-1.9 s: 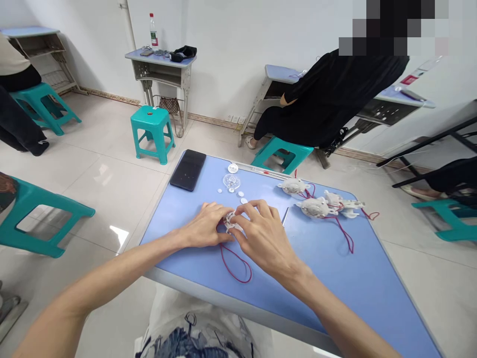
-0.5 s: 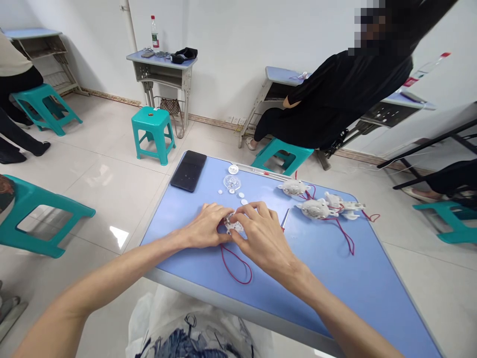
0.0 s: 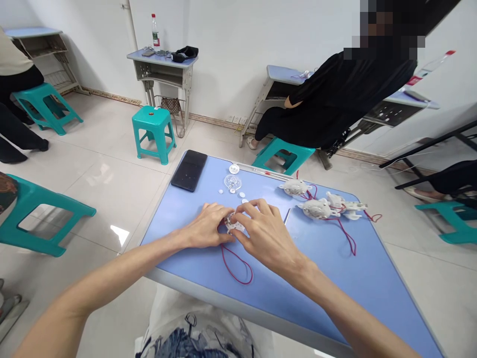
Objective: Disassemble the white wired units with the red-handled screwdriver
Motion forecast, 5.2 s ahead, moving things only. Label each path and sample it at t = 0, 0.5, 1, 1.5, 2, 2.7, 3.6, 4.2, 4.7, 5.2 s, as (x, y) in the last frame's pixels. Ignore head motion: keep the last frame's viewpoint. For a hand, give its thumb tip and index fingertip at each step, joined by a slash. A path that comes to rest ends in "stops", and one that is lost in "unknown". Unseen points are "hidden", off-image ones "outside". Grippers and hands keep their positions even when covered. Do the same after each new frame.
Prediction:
small white gear: hidden hidden hidden hidden hidden hidden (233, 208) (218, 193) stops
right hand: (234, 227)/(231, 222) (234, 226)/(232, 224) (235, 225)/(234, 221) (234, 225)/(238, 225) (237, 227)/(237, 225) (235, 225)/(233, 224) (234, 211)/(233, 207) (219, 194)/(218, 193) stops

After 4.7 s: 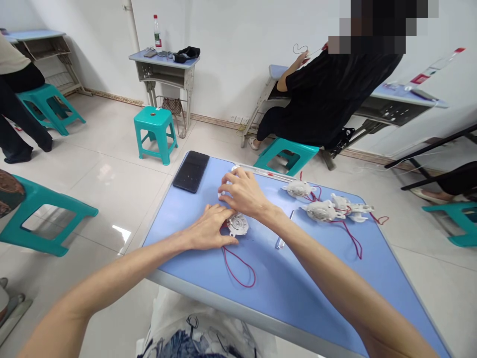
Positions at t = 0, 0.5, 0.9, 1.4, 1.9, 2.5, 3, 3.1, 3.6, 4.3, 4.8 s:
small white gear: hidden hidden hidden hidden hidden hidden hidden hidden hidden (231, 204) (217, 200)
right hand: (220, 196)/(219, 195) (220, 196)/(219, 194) (232, 195)/(228, 195) (258, 225)/(253, 224) (246, 231)/(243, 225) (245, 230)/(242, 228) (243, 228)/(243, 230) (242, 228)/(243, 229) (243, 230)/(243, 228) (233, 204)/(233, 204) (219, 200)/(218, 201)

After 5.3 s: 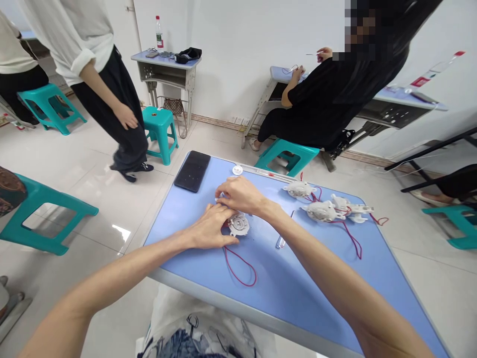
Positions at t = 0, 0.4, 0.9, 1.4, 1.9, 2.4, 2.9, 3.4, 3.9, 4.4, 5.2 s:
white unit with red wire loop: (238, 225) (239, 224) (239, 225) (240, 224) (240, 224) (239, 225) (240, 223) (241, 221) (244, 220) (251, 220) (245, 197)
left hand: (238, 243)/(241, 221) (238, 243)/(241, 222) (238, 243)/(241, 221) (239, 243)/(242, 221) (239, 243)/(241, 220) (239, 242)/(241, 218) (239, 241)/(242, 219) (238, 237)/(244, 213) (237, 235)/(243, 208) (237, 234)/(237, 212) (210, 183)/(222, 185)
right hand: (218, 199)/(217, 199) (218, 199)/(217, 198) (218, 199)/(217, 197) (217, 198)/(217, 194) (220, 194)/(222, 193) (243, 203)/(239, 204) (246, 235)/(240, 204) (242, 232)/(238, 203) (246, 230)/(241, 207) (250, 230)/(244, 208) (240, 206)/(236, 186)

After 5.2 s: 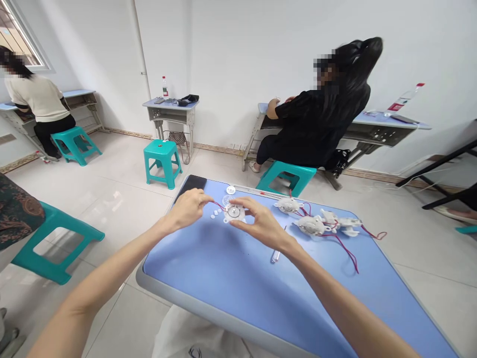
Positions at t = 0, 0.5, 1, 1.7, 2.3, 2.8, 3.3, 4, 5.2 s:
white unit with red wire loop: (235, 212) (223, 187) (219, 185) (216, 185) stops
left hand: (205, 201)/(216, 202) (198, 179)/(206, 181) (197, 178)/(205, 179) (194, 180)/(202, 180) (191, 181)/(201, 179) (196, 178)/(203, 177) (208, 188)/(211, 191) (216, 218)/(216, 218) (208, 207)/(207, 213)
right hand: (230, 219)/(227, 203) (219, 193)/(216, 182) (216, 191)/(214, 180) (211, 190)/(211, 179) (211, 189)/(209, 179) (211, 191)/(209, 177) (216, 186)/(214, 176) (222, 211)/(217, 211) (210, 204)/(207, 208)

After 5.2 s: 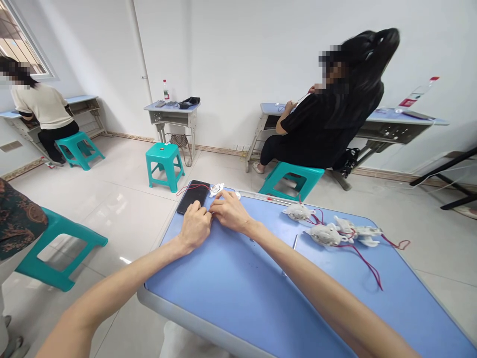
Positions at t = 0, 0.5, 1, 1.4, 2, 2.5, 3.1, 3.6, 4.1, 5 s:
white round disc: (237, 195) (237, 195) (237, 195) (236, 196) (236, 195) (231, 192) stops
left hand: (211, 216)/(211, 221) (210, 215)/(209, 219) (210, 215)/(208, 219) (229, 215)/(227, 217) (234, 211)/(239, 212) (230, 207)/(233, 209) (227, 205)/(230, 207) (228, 205)/(231, 207) (223, 194)/(226, 197) (236, 216)/(241, 221)
right hand: (214, 212)/(211, 216) (212, 212)/(209, 215) (238, 193)/(233, 197) (246, 194)/(239, 191) (239, 195)/(233, 192) (234, 193)/(228, 189) (231, 192)/(224, 187) (232, 192)/(225, 186) (256, 208)/(249, 207) (250, 224)/(242, 221)

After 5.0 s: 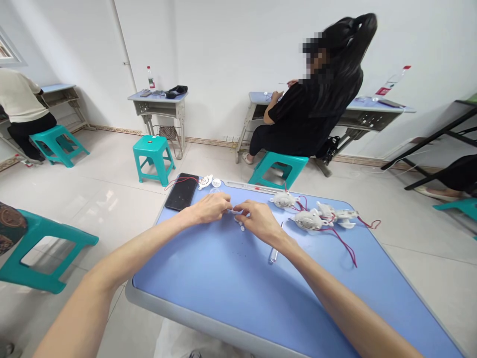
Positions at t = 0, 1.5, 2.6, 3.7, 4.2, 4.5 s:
small white gear: (234, 211) hidden (215, 207) hidden hidden hidden
flat white gear: (238, 218) hidden (218, 212) hidden hidden hidden
tiny white plastic part: (242, 228) (242, 228) (242, 228) (229, 224) (223, 220) (222, 219)
left hand: (224, 209)/(229, 214) (214, 203)/(220, 209) (214, 200)/(219, 205) (227, 219)/(228, 225) (220, 214)/(220, 218) (218, 213)/(220, 214)
right hand: (238, 216)/(230, 214) (226, 210)/(218, 211) (249, 216)/(243, 215) (233, 226)/(228, 227) (225, 221)/(221, 223) (225, 223)/(221, 219)

